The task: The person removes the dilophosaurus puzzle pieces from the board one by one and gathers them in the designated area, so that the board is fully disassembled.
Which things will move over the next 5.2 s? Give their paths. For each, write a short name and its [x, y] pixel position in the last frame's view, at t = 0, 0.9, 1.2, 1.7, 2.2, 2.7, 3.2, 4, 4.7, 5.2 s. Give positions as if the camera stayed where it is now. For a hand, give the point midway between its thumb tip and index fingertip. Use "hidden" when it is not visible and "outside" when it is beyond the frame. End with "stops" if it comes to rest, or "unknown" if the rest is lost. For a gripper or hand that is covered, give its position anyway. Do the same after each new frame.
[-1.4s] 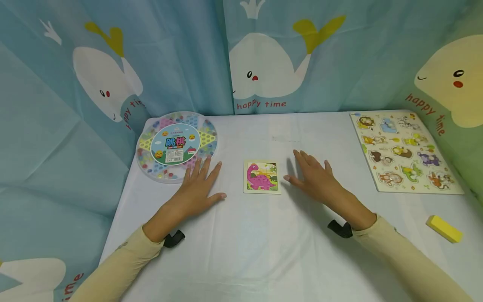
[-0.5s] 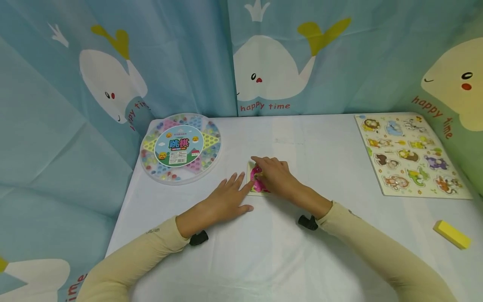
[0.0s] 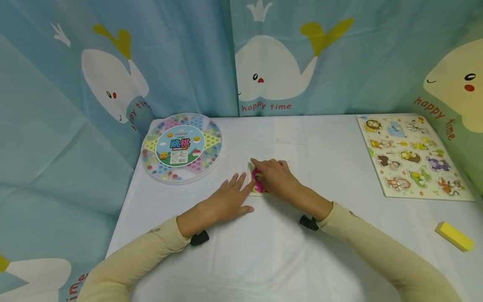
puzzle piece with pink dinosaur head: [257, 171] [255, 171] [256, 171] [261, 168] [312, 153] [323, 157] [306, 158] stops
right hand: [263, 171] [263, 173] [262, 173] [271, 165] [321, 150] [334, 154] [315, 155] [308, 152] [275, 172] [275, 174]

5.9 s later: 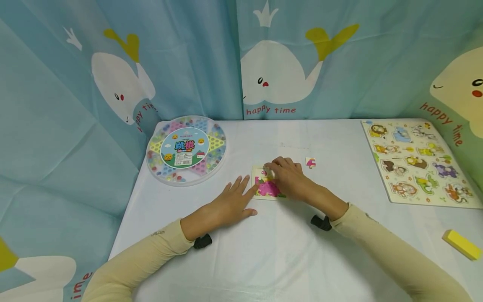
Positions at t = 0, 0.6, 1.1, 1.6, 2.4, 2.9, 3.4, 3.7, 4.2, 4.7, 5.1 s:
white puzzle piece with pink tip: [268, 173] [269, 173] [269, 173] [269, 172] [319, 155] [331, 162] stops
right hand: [278, 175] [279, 176] [278, 173] [281, 171] [331, 151] [343, 159] [342, 161] [336, 155] [299, 165] [287, 177] [288, 176]

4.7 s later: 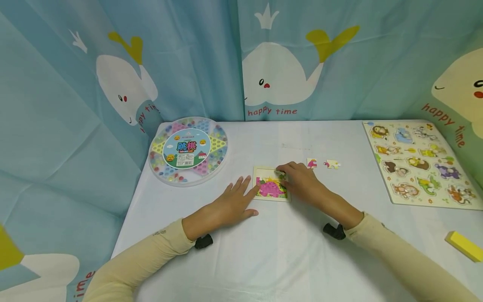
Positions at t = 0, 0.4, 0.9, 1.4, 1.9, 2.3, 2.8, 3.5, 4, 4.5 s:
puzzle piece with green foliage: [281, 174] [280, 174] [280, 174] [281, 174] [280, 174] [279, 172] [292, 165] [352, 166] stops
right hand: [288, 177] [289, 177] [288, 177] [288, 177] [289, 176] [290, 172] [305, 163] [365, 161] [363, 162] [334, 159]

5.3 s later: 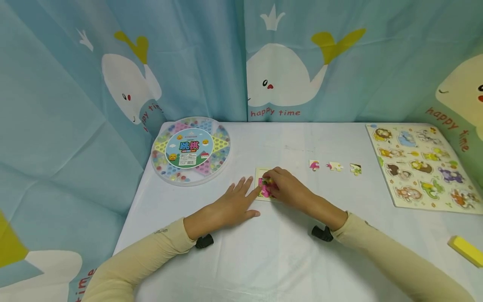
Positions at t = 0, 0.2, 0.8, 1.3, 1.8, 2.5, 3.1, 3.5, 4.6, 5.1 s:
pink and green dinosaur neck puzzle piece: [263, 183] [264, 182] [264, 183] [263, 182] [264, 184] [284, 168] [324, 170] [316, 179] hidden [318, 180]
right hand: [276, 184] [275, 184] [274, 184] [274, 182] [276, 183] [298, 169] [336, 170] [328, 178] [295, 179] [284, 184]

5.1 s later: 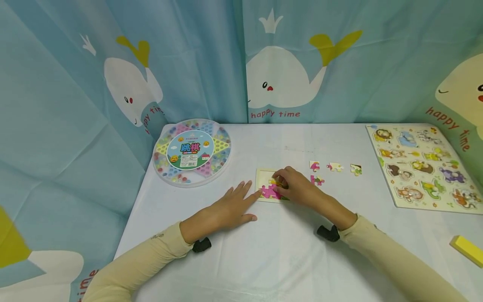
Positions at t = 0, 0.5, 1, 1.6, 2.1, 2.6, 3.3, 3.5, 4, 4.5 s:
pink and yellow dinosaur back puzzle piece: [274, 184] [274, 183] [274, 182] [305, 168] [340, 178] [339, 182] stops
right hand: [284, 185] [284, 184] [286, 180] [318, 164] [352, 173] [349, 178] [340, 167] [323, 170] [293, 186] [293, 187]

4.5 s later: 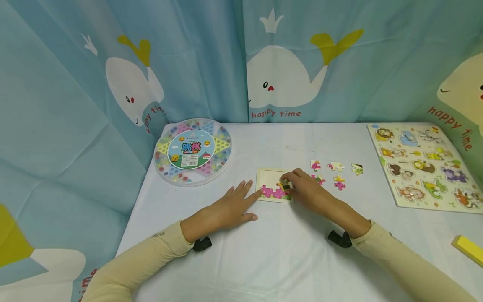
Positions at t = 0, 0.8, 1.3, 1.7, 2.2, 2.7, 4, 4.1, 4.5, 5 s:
yellow and green puzzle piece: [285, 185] [284, 185] [283, 184] [294, 175] [350, 173] [359, 185] stops
right hand: [294, 187] [294, 186] [295, 185] [309, 174] [365, 170] [371, 183] [278, 190] stops

